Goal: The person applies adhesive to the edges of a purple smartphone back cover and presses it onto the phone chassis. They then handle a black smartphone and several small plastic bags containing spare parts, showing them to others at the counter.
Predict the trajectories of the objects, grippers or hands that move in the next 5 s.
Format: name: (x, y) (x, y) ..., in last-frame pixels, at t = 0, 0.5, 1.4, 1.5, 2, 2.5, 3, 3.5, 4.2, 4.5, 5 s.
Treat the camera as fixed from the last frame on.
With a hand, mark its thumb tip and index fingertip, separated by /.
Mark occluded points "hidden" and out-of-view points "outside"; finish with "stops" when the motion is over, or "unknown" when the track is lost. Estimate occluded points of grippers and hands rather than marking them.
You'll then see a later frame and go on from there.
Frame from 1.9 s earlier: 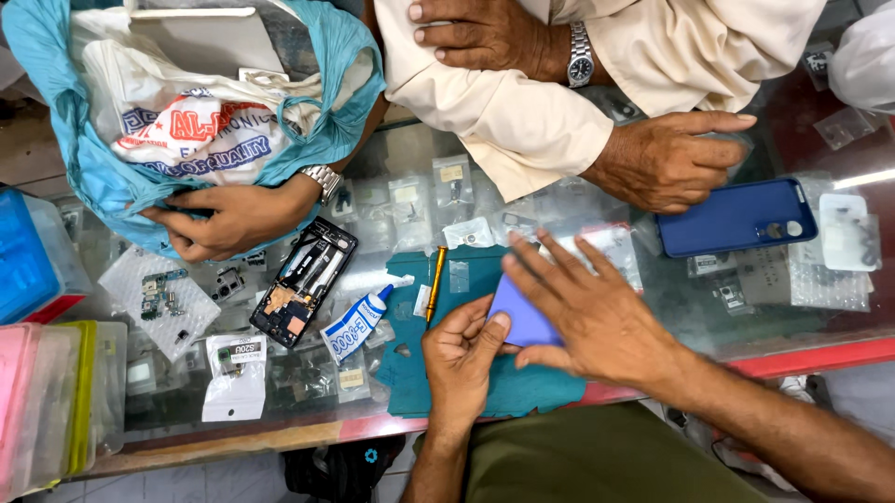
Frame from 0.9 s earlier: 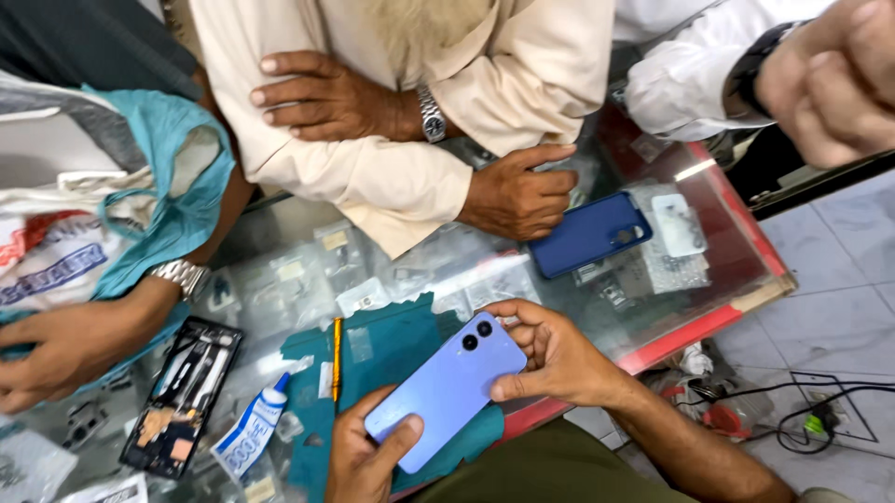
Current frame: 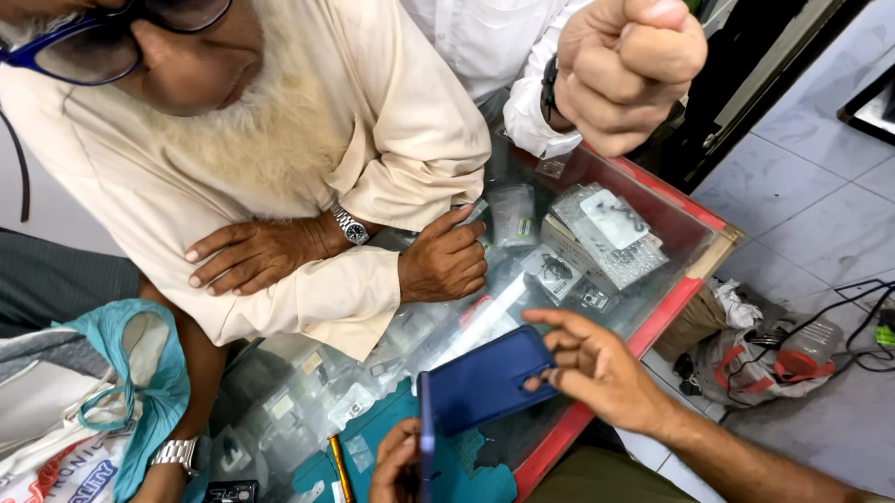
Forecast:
purple smartphone: (425, 436) (449, 446) (476, 457) (481, 453) (504, 467) (497, 447) (501, 421) (489, 389) (502, 368) (507, 355) (487, 350)
dark blue phone case: (489, 380) (455, 442) (475, 457) (480, 453) (501, 466) (493, 446) (497, 420) (486, 389) (501, 365) (506, 351) (488, 347)
left hand: (398, 440)/(418, 413) (469, 490)/(452, 452) (429, 497)/(414, 461) outside/(427, 476) outside/(451, 502) outside/(438, 488) (464, 480)/(449, 465) (459, 479)/(413, 443) (446, 479)/(422, 452) (444, 479)/(425, 458) (441, 481)/(425, 466)
right hand: (561, 377)/(528, 320) (513, 421)/(472, 388) (505, 448)/(496, 424) (512, 448)/(502, 424) (527, 453)/(517, 429) (517, 430)/(510, 405) (526, 414)/(519, 385) (494, 374)/(498, 330) (528, 395)/(523, 315) (525, 385)/(526, 304) (509, 375)/(521, 297)

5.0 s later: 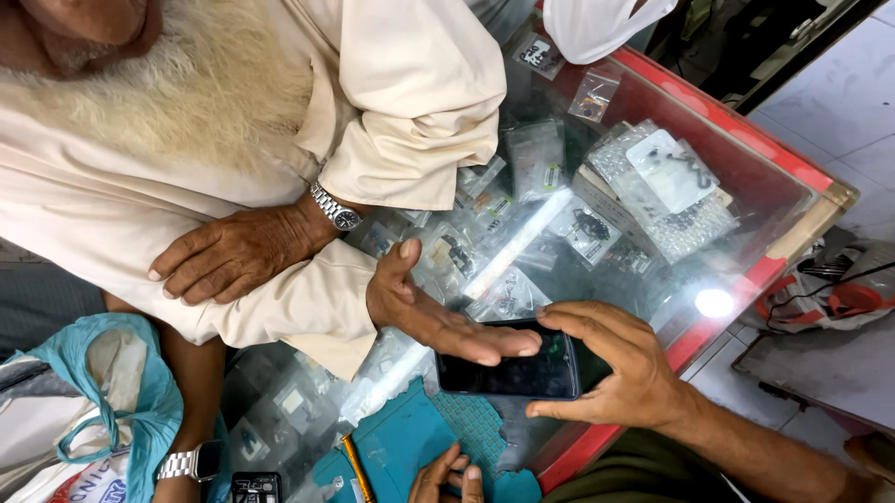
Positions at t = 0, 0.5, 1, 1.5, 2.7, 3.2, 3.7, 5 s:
purple smartphone: (506, 361) (548, 300) (554, 213) stops
dark blue phone case: (506, 361) (548, 300) (555, 213) stops
bunch of small parts packets with green labels: hidden hidden hidden hidden hidden (709, 434) (432, 478) (448, 498)
clear zip bag: hidden hidden hidden hidden hidden (706, 436) outside outside
left hand: (470, 466)/(452, 450) (467, 469)/(449, 455) (455, 472)/(438, 459) (455, 473)/(439, 462) (464, 467)/(452, 453) (461, 480)/(447, 462) outside/(401, 472) outside
right hand: (533, 410)/(545, 316) (583, 346)/(591, 254) (604, 286)/(656, 203) (573, 381)/(566, 340) (530, 335)/(526, 317) (750, 449)/(747, 402) (476, 486)/(483, 458) (478, 455)/(502, 453)

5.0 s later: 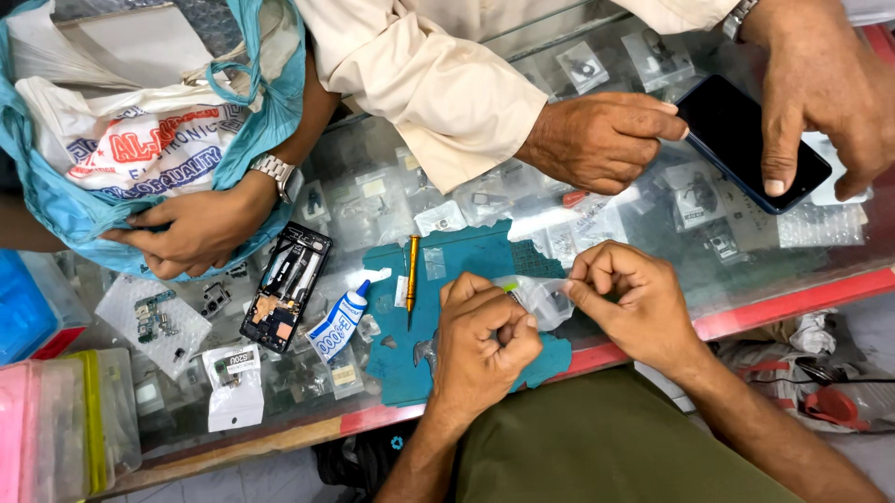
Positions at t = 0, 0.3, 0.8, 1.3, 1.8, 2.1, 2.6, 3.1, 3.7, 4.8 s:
bunch of small parts packets with green labels: (538, 300) (542, 299) (546, 305) (532, 237) (488, 239) (484, 248) (483, 248) (484, 238) (461, 225) (386, 228)
clear zip bag: (538, 300) (542, 299) (547, 310) (497, 301) stops
left hand: (537, 327)/(523, 334) (559, 342)/(529, 250) (545, 347)/(536, 258) (500, 313)/(456, 234) (493, 268)/(473, 255) (469, 265)/(455, 248) (460, 267)/(435, 245) (452, 270)/(427, 246) (419, 271)/(411, 243) (344, 294)/(346, 245)
right hand: (572, 290)/(605, 295) (569, 297)/(560, 274) (559, 302)/(560, 300) (548, 216)/(543, 187) (533, 240)/(506, 192) (528, 227)/(510, 187) (531, 214)/(512, 171) (539, 244)/(529, 157) (528, 210)/(510, 182) (487, 139)/(428, 153)

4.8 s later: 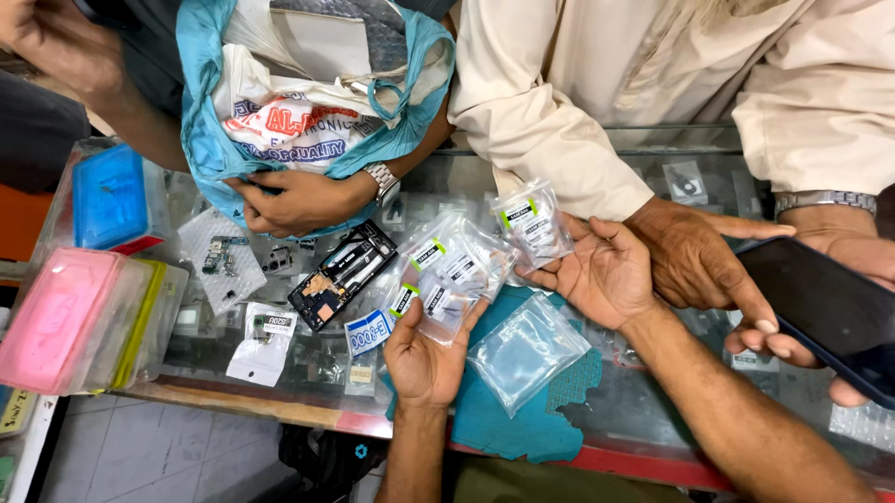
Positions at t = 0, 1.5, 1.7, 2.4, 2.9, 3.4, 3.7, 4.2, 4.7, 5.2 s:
bunch of small parts packets with green labels: (473, 258) (482, 256) (484, 252) (483, 257) (482, 264) (484, 263) (486, 258) (493, 261) (489, 260) (484, 257)
left hand: (413, 300)/(429, 259) (425, 298)/(431, 261) (426, 298)/(430, 260) (430, 297)/(436, 261) stops
right hand: (595, 218)/(534, 210) (559, 249)/(547, 202) (565, 242)/(549, 201) (562, 239)/(548, 200) (546, 261)/(539, 229) (548, 256)/(550, 219) (546, 258)/(546, 227) (541, 259)/(540, 233) (543, 274)/(530, 230) (545, 271)/(534, 228)

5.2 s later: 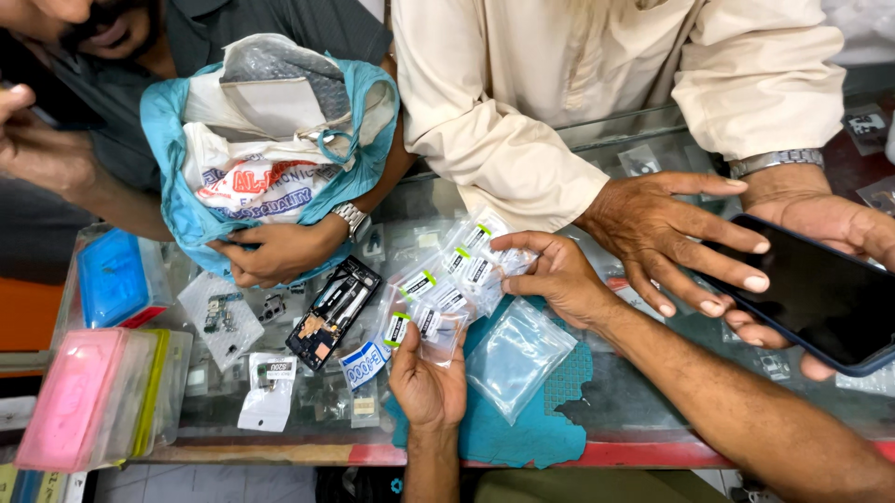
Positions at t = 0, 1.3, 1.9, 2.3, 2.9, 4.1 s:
bunch of small parts packets with green labels: (450, 282) (456, 282) (451, 275) (460, 270) (463, 274) (471, 266)
left hand: (408, 325)/(411, 293) (406, 319)/(410, 270) (397, 317)/(400, 272) (441, 310)/(451, 290) (425, 314)/(427, 295) (481, 322)/(460, 290)
right hand: (509, 286)/(493, 247) (507, 277)/(496, 260) (499, 277)/(495, 249) (495, 290)/(487, 250) (508, 264)/(498, 248) (504, 287)/(491, 247)

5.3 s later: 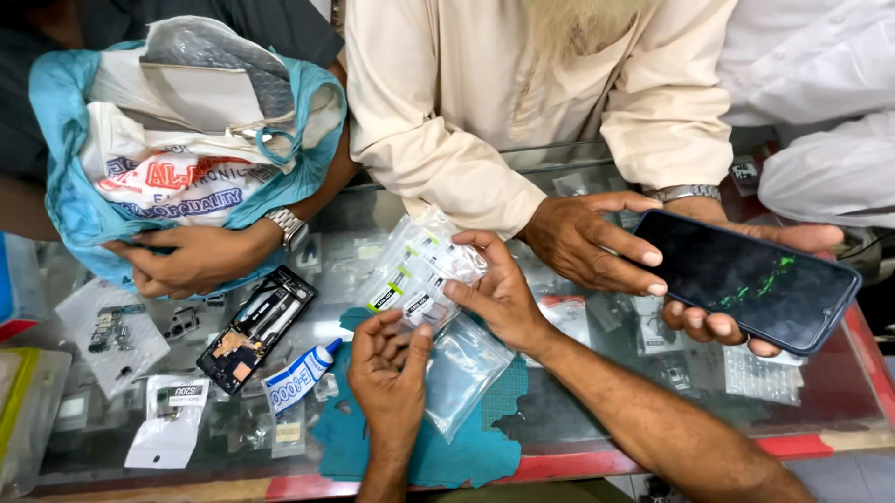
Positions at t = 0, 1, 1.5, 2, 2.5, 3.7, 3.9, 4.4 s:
bunch of small parts packets with green labels: (424, 275) (462, 332) (457, 331) (481, 262) (486, 262) (481, 319) (486, 328) (465, 316)
clear zip bag: (463, 374) (463, 374) (463, 374) (464, 346) (464, 340) (460, 335) (465, 340) (458, 331)
left hand: (427, 330)/(398, 308) (428, 336)/(432, 311) (453, 357)/(434, 303) (496, 375)/(420, 306) (486, 356)/(435, 304) (483, 366)/(422, 281) (479, 370)/(441, 289) (475, 360)/(429, 273)
right hand: (449, 286)/(451, 238) (467, 339)/(445, 289) (470, 355)/(453, 302) (478, 281)/(480, 232) (495, 263)/(492, 220) (494, 322)/(455, 308) (504, 325)/(469, 320) (461, 319)/(439, 255)

